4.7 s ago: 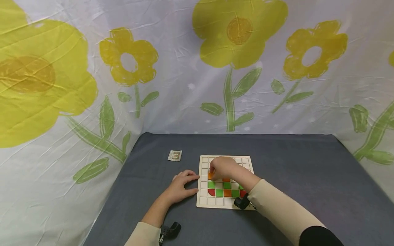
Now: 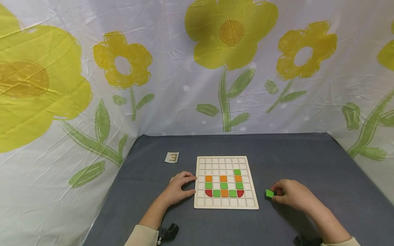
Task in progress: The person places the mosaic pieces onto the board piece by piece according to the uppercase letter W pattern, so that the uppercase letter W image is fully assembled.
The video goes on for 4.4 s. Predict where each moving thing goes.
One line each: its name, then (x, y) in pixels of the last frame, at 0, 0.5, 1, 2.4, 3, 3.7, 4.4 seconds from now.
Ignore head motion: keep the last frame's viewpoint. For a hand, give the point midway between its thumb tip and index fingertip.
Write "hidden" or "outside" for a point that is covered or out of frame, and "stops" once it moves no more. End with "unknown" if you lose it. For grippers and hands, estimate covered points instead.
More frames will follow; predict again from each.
green square mosaic tile: (270, 193) (260, 185) (249, 176) (211, 170) stops
right hand: (265, 194) (255, 187) (245, 177) (208, 171) (205, 170) (204, 169) unknown

